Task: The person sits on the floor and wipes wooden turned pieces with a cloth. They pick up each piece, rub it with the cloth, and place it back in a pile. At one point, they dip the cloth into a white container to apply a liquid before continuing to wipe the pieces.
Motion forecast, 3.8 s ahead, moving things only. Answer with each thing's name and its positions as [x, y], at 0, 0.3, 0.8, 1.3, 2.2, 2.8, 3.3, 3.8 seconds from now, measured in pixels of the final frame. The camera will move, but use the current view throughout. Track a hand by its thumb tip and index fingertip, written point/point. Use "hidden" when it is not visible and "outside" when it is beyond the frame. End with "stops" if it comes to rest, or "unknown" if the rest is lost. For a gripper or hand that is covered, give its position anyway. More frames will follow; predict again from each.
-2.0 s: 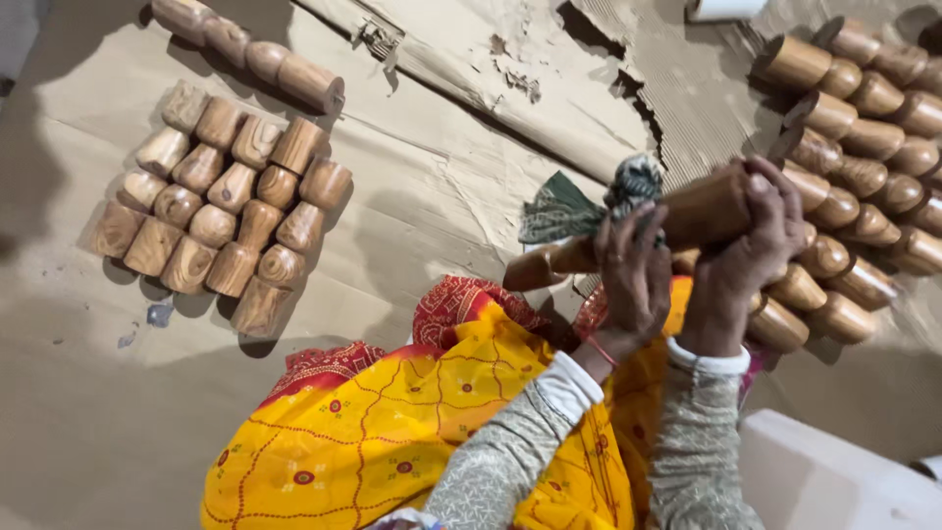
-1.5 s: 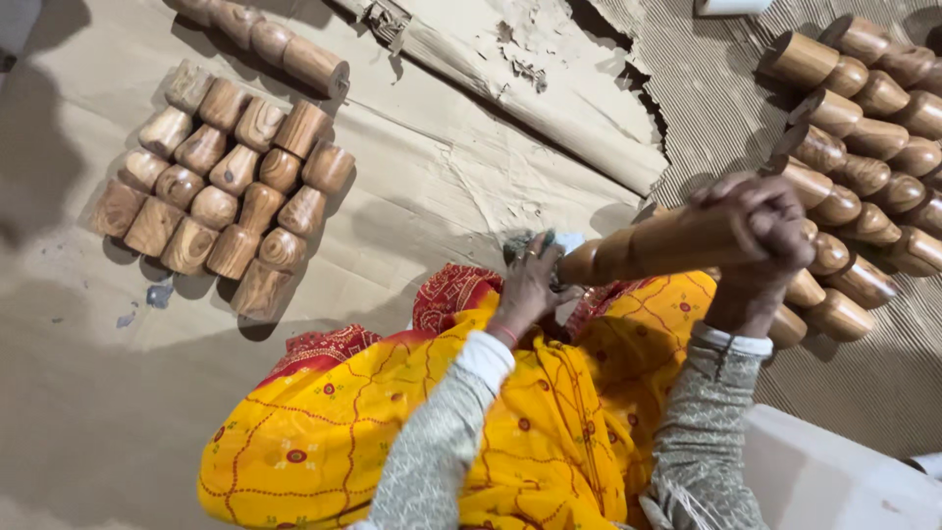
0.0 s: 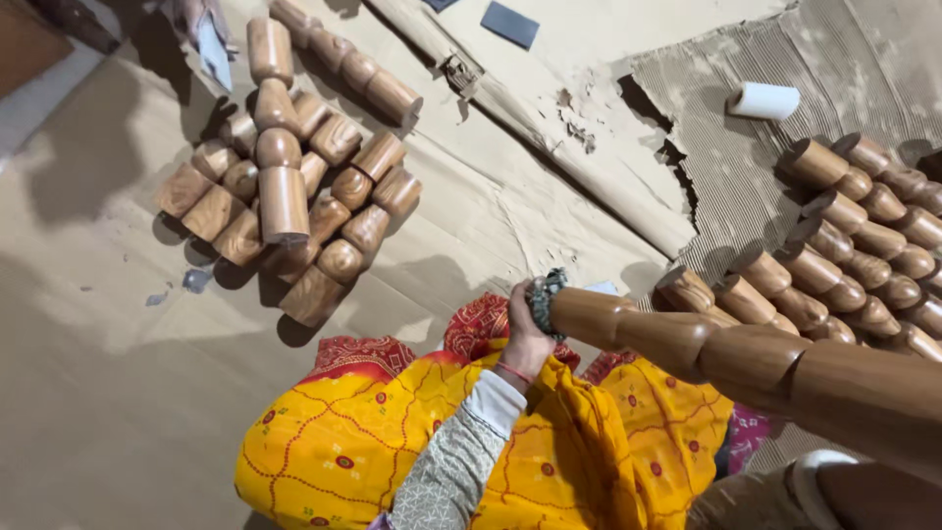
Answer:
green patterned cloth: [546, 302] [563, 305] [532, 272] [561, 335] [544, 340] [470, 284] [531, 217] [639, 323]
turned wooden leg: [743, 361] [732, 356] [680, 307] [662, 364] [640, 372] [600, 351] [581, 328] [599, 358]
left hand: [532, 276]/[554, 271] [557, 281]/[578, 280] [524, 260]/[538, 253] [563, 303]/[578, 317] [558, 292]/[575, 304] [500, 270]/[478, 265] [671, 236]/[625, 228] [686, 296]/[646, 275]
right hand: [562, 310]/[556, 280] [541, 332]/[544, 311] [544, 300]/[535, 287] [568, 361]/[557, 358] [560, 363]/[538, 347] [666, 377]/[695, 341] [558, 347]/[543, 289] [544, 369]/[562, 312]

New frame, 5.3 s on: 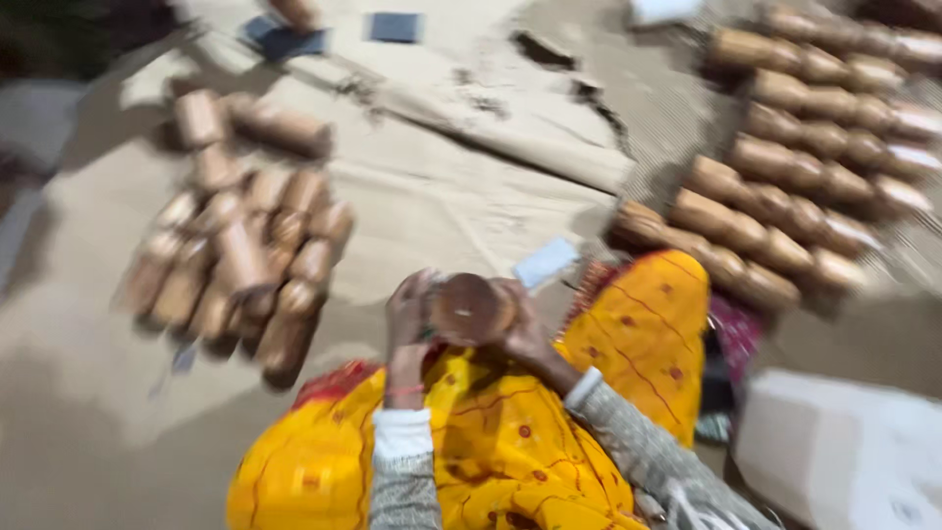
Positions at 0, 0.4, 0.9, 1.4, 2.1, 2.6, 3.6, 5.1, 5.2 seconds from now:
green patterned cloth: [431, 302] [441, 306] [447, 305] [473, 279] [583, 284] [565, 287] [453, 259] [556, 250] [548, 217]
turned wooden leg: [471, 311] [617, 224] [825, 188] [813, 193] stops
turned wooden leg: [224, 199] [224, 199] [224, 199] [224, 199] [225, 194] [252, 186] [464, 287] [533, 223] [531, 225]
left hand: [425, 271]/[433, 269] [410, 267]/[428, 269] [417, 271]/[435, 270] [424, 261]/[455, 248] [273, 244]/[198, 243] [252, 225]/[292, 223] [375, 285]/[357, 272] [590, 177]/[555, 162] [583, 191]/[542, 172]
right hand: [481, 331]/[495, 279] [593, 239]/[597, 224] [822, 163]/[812, 161] [528, 273]/[537, 231] [611, 260]/[579, 248] [590, 261]/[558, 250] [465, 246]/[462, 247] [516, 265]/[555, 199] [531, 273]/[537, 192]

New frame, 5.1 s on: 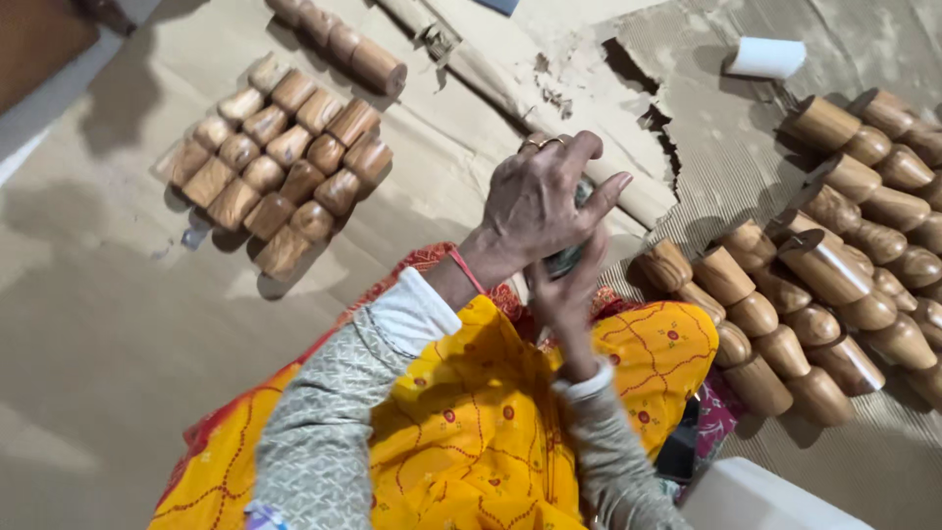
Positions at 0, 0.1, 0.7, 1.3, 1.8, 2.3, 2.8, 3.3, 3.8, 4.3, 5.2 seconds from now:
green patterned cloth: [567, 250] [571, 216] [625, 171] [533, 183] [539, 154] [548, 189] [559, 232] [539, 216] [553, 240] [556, 242] [562, 230]
turned wooden leg: [556, 221] [548, 228] [565, 212] [484, 158] [491, 163] [543, 245] [532, 186] [502, 178] [512, 204] [505, 186] [506, 210]
left hand: [623, 182]/[594, 158] [611, 195]/[579, 165] [636, 150]/[614, 103] [499, 144]/[497, 104] [497, 123]/[492, 91] [575, 193]/[590, 151] [529, 117]/[535, 104] [499, 112]/[511, 106] [495, 136]/[505, 138] [470, 99]/[485, 101] [449, 131]/[458, 136]
right hand: [524, 252]/[584, 201] [535, 264]/[569, 190] [562, 189]/[638, 130] [494, 185]/[526, 142] [522, 126]/[520, 122] [575, 202]/[567, 190] [497, 244]/[555, 219] [499, 239]/[537, 190] [541, 252]/[526, 203] [519, 251]/[557, 207] [542, 235]/[544, 224]

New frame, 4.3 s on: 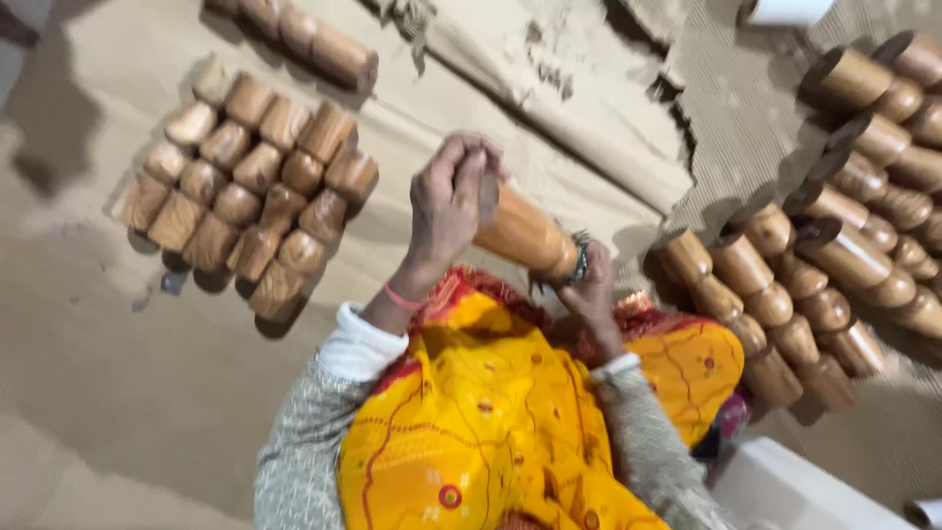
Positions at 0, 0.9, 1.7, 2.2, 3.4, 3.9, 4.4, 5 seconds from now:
green patterned cloth: [575, 259] [578, 239] [559, 238] [622, 259] [660, 279] [816, 339] [642, 387] [681, 313]
turned wooden leg: [527, 236] [527, 255] [524, 288] [584, 307] [636, 285] [634, 295] [577, 329] [599, 276]
left hand: [481, 149]/[499, 149] [458, 185]/[469, 189] [476, 226]/[494, 238] [570, 192]/[600, 185] [656, 324]/[649, 218] [637, 344]/[645, 250] [604, 397]/[637, 337] [615, 325]/[620, 244]
right hand: [536, 271]/[573, 221] [557, 247]/[557, 233] [555, 240]/[545, 247] [596, 260]/[602, 229] [656, 315]/[692, 234] [763, 382]/[785, 311] [618, 458]/[570, 450] [669, 326]/[663, 298]

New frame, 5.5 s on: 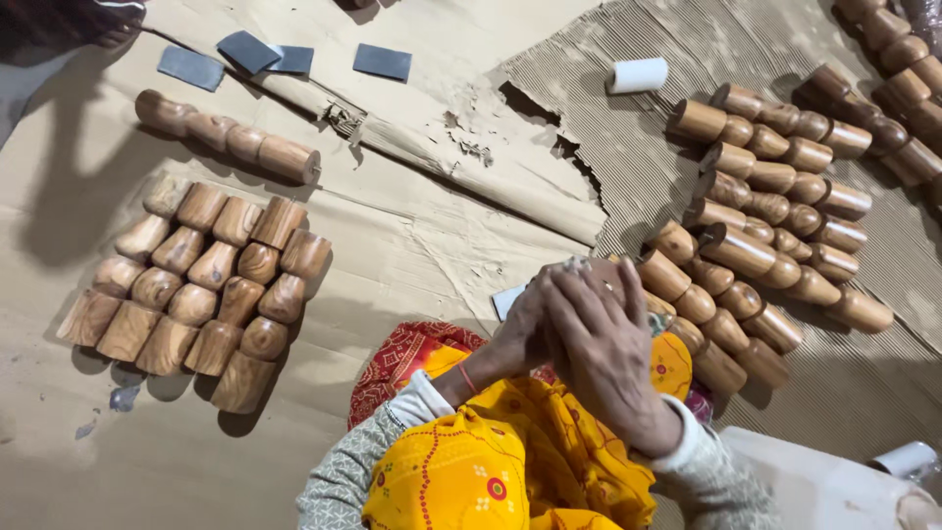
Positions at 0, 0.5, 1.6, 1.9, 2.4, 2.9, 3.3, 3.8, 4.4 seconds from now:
green patterned cloth: [595, 308] [577, 311] [510, 318] [575, 314] [487, 305] [474, 315] [562, 317] [454, 263] [539, 315]
turned wooden leg: [589, 294] [564, 307] [425, 281] [463, 309] [436, 295] [411, 297] [424, 307] [413, 303] [456, 311]
left hand: [588, 339]/[582, 279] [577, 346]/[555, 272] [459, 293]/[446, 271] [430, 284]/[454, 286] [454, 317]/[416, 278] [489, 319]/[434, 262] [488, 320]/[436, 265] [501, 323]/[456, 270] [505, 343]/[455, 278]
right hand: [549, 326]/[550, 289] [573, 363]/[574, 338] [523, 293]/[509, 292] [588, 312]/[579, 294] [454, 336]/[485, 256] [471, 366]/[459, 331] [503, 355]/[519, 295] [434, 272]/[460, 255] [573, 291]/[543, 264]

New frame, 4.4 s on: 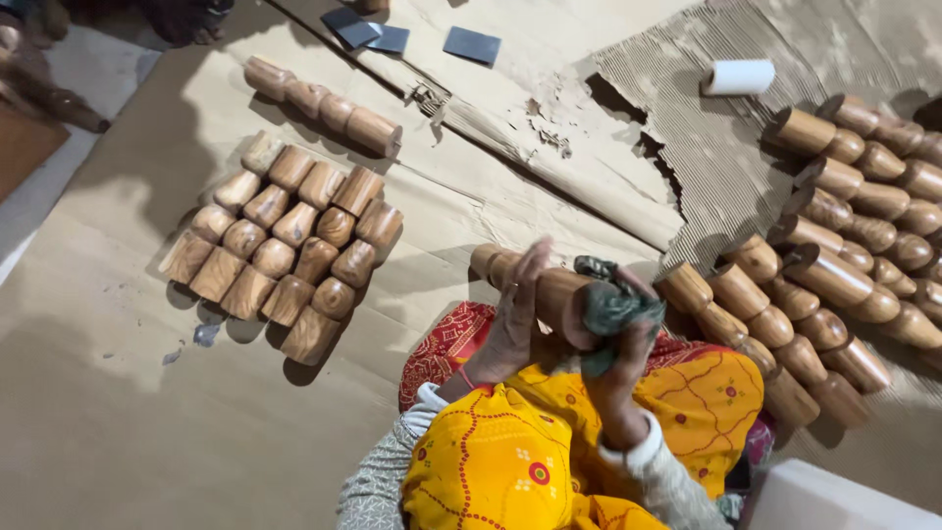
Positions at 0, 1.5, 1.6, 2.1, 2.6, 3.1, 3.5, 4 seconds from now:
green patterned cloth: [615, 309] [939, 341] outside [799, 291] [600, 359] [596, 355] [611, 317] [596, 253]
turned wooden leg: [545, 290] outside outside outside hidden hidden hidden hidden
turned wooden leg: [343, 281] [343, 281] [343, 281] [343, 281] [346, 278] [380, 294] [395, 265] [565, 248]
left hand: [576, 332]/[540, 259] [527, 349]/[529, 318] [521, 349]/[522, 318] [517, 352]/[516, 324] [332, 322]/[299, 305] [362, 371]/[322, 339] [379, 325]/[346, 286] [558, 284]/[548, 230]
right hand: [658, 289]/[625, 259] [899, 297]/[900, 282] [930, 274]/[926, 264] [824, 273]/[790, 257] [627, 317]/[567, 334] [631, 316]/[565, 334] [630, 295]/[596, 281] [548, 281]/[584, 222]

